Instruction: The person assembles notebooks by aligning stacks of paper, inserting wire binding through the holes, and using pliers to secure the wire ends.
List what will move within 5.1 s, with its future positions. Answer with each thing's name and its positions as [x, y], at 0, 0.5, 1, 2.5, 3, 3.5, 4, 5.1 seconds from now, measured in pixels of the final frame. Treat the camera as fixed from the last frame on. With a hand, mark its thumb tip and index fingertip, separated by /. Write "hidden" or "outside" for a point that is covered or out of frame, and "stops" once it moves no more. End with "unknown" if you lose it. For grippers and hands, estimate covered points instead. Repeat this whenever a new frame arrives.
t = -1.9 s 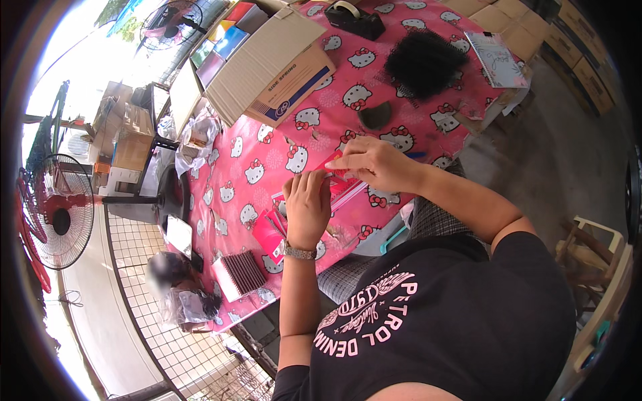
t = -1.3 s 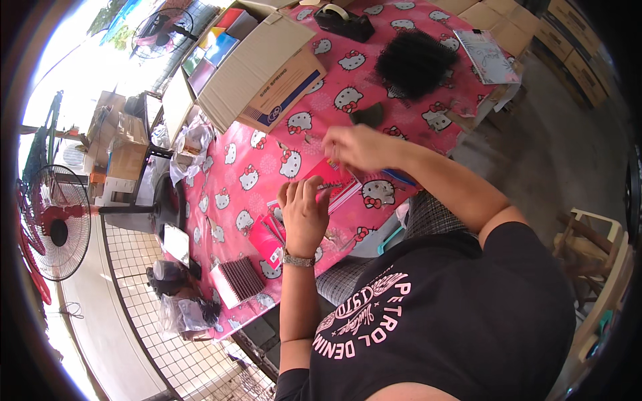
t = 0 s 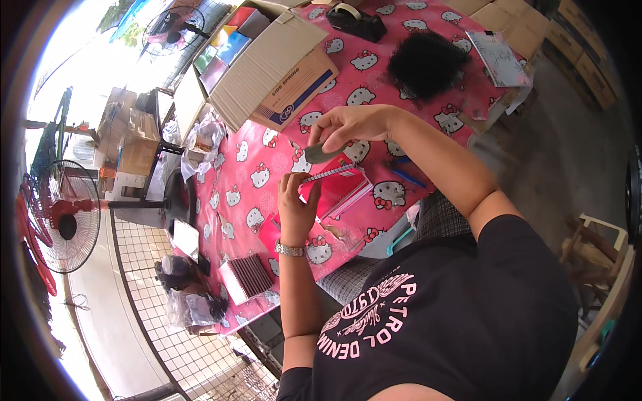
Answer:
dark green curved pad: [323, 152] [354, 123] [370, 124] stops
blue-handled pliers: [402, 169] [402, 169] [392, 181] [352, 158] [409, 155] stops
pink notebook: [331, 186] [333, 183] [327, 173] [263, 210] [281, 228] [274, 237] stops
left hand: [316, 183]/[305, 174] [310, 178]/[302, 172] [300, 176]/[296, 171] [258, 234]/[253, 232] [290, 221]/[280, 218] [326, 207]/[329, 193] [319, 181]/[308, 178] [333, 185]/[325, 174]
right hand: [324, 159]/[317, 155] [358, 137]/[354, 117] [399, 188]/[398, 163] [361, 170]/[357, 149] [398, 87]/[398, 84] [375, 111]/[363, 101] [349, 164]/[336, 160] [339, 182]/[324, 159]

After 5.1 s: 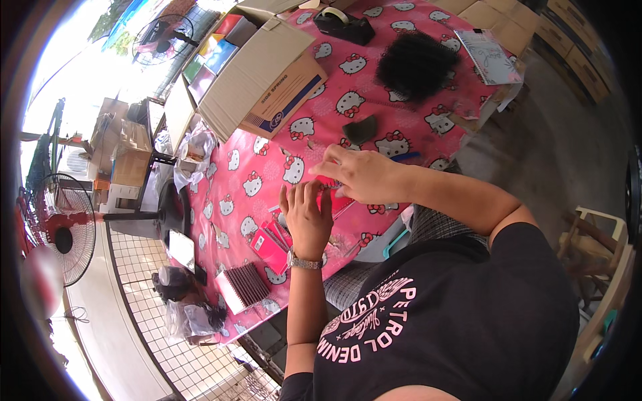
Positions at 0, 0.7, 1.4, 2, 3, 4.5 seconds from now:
dark green curved pad: [360, 129] [327, 184] [385, 136] hidden [323, 179] [292, 178]
left hand: [326, 192]/[318, 182] [329, 195]/[313, 187] [325, 190]/[312, 180] [323, 195]/[312, 188] [320, 199]/[308, 191] [296, 200]/[285, 190]
right hand: [332, 189]/[316, 166] [335, 181]/[309, 169] [329, 190]/[324, 177] [347, 156]/[333, 157] [330, 192]/[328, 181] [279, 174]/[284, 179]

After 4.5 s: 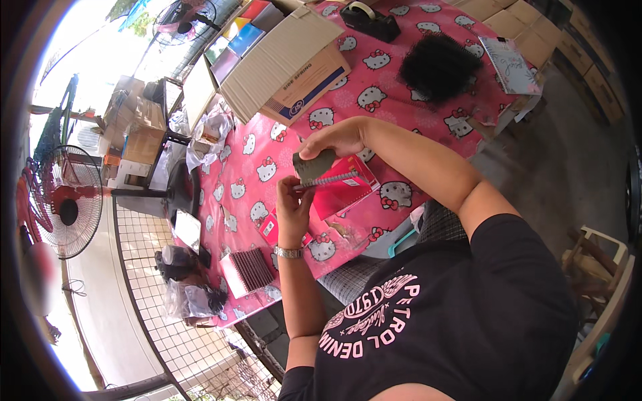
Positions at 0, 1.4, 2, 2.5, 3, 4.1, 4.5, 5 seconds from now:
dark green curved pad: [313, 164] [366, 129] stops
blue-handled pliers: hidden hidden hidden [409, 172] [334, 201] [416, 167] stops
pink notebook: [335, 191] [335, 198] [337, 200] [335, 176] [337, 171] [282, 225] stops
pink notebook: hidden hidden hidden [355, 192] hidden [347, 178] [346, 179] [351, 186]
left hand: [312, 188]/[301, 178] [313, 190]/[303, 186] [315, 189]/[305, 182] [305, 186]/[303, 183] [312, 195]/[308, 187] [358, 197]/[349, 186] [336, 195]/[335, 183] [335, 181]/[337, 171]
right hand: [298, 159]/[302, 166] [317, 189]/[320, 179] [326, 192]/[320, 173] [408, 181]/[408, 155] [344, 216]/[331, 189] [403, 94]/[400, 85] [379, 137]/[368, 127] [360, 170]/[348, 163]

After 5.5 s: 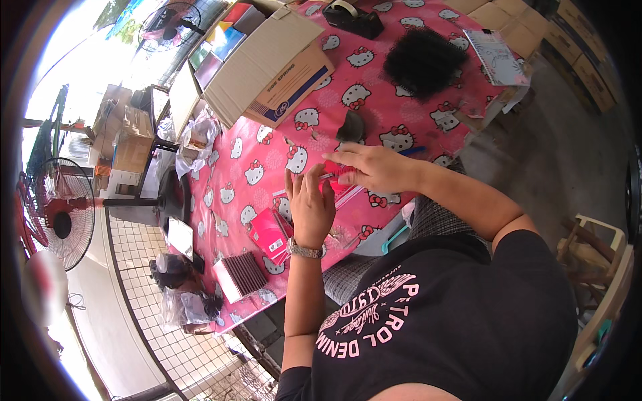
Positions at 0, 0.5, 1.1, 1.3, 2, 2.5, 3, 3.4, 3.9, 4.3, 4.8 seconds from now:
dark green curved pad: [351, 127] [346, 131] [347, 149] [340, 153] [317, 161] [307, 157] [357, 125] [358, 127] stops
blue-handled pliers: [410, 152] [410, 152] [410, 152] [410, 152] [410, 152] [410, 152] [410, 152] [410, 152] [399, 162] [393, 167] [388, 171]
pink notebook: [336, 185] [334, 183] [336, 183] [331, 185] [328, 184] [329, 179] [333, 173] [330, 179] [328, 184] [328, 184] [324, 172]
left hand: [327, 181]/[324, 169] [329, 186]/[326, 174] [336, 182]/[324, 168] [320, 183]/[314, 169] [303, 181]/[300, 172] [306, 179]/[300, 168] [306, 177]/[296, 167] [306, 178]/[290, 164] [301, 185]/[284, 172] [302, 185]/[297, 180] [297, 182]/[293, 177]
right hand: [347, 174]/[329, 160] [345, 144]/[337, 126] [351, 152]/[333, 154] [345, 161]/[327, 156] [329, 161]/[312, 160] [319, 154]/[302, 158] [338, 131]/[344, 116] [313, 172]/[318, 157] [299, 179]/[305, 168] [306, 162]/[301, 144] [387, 181]/[384, 157]

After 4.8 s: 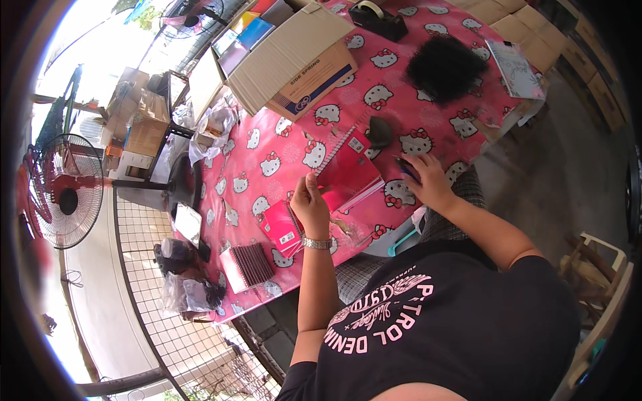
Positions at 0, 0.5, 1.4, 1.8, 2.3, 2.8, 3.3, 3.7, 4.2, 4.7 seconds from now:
blue-handled pliers: [409, 169] [332, 187] [443, 155] stops
pink notebook: [344, 166] [343, 155] [283, 223] stops
pink notebook: [362, 187] [362, 187] [362, 187] [351, 173] [349, 169] [346, 172] [355, 180] stops
left hand: [315, 174]/[311, 170] [319, 181]/[315, 172] [329, 197]/[321, 189] [351, 195]/[352, 180] [332, 179]/[334, 174] [347, 188]/[341, 180] [343, 179]/[341, 171] [343, 185]/[341, 177] [350, 186]/[345, 172] [353, 186]/[346, 176]
right hand: [404, 182]/[403, 157] [342, 197]/[335, 177] [426, 78]/[426, 74] [426, 79]/[425, 76] [382, 142]/[380, 132] [383, 162]/[379, 153] [366, 166]/[355, 160] [369, 178]/[353, 174] [366, 180]/[355, 164] [367, 177]/[357, 169]

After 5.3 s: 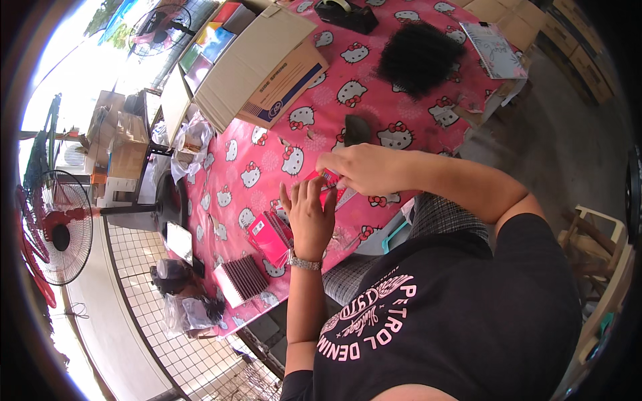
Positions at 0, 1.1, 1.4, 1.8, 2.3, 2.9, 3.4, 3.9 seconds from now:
dark green curved pad: [356, 130] [323, 162] [310, 147] [355, 126] [355, 126] [326, 178] [314, 168] [336, 127]
left hand: [331, 190]/[323, 178] [326, 191]/[313, 181] [318, 190]/[308, 181] [316, 183]/[306, 178] [317, 190]/[309, 182] [320, 193]/[308, 185] [308, 197]/[298, 186] [306, 192]/[296, 182]
right hand: [344, 187]/[329, 172] [341, 172]/[324, 168] [328, 155]/[318, 145] [324, 175]/[320, 156] [336, 186]/[338, 178] [341, 174]/[317, 168] [330, 175]/[311, 171] [338, 145]/[330, 131]

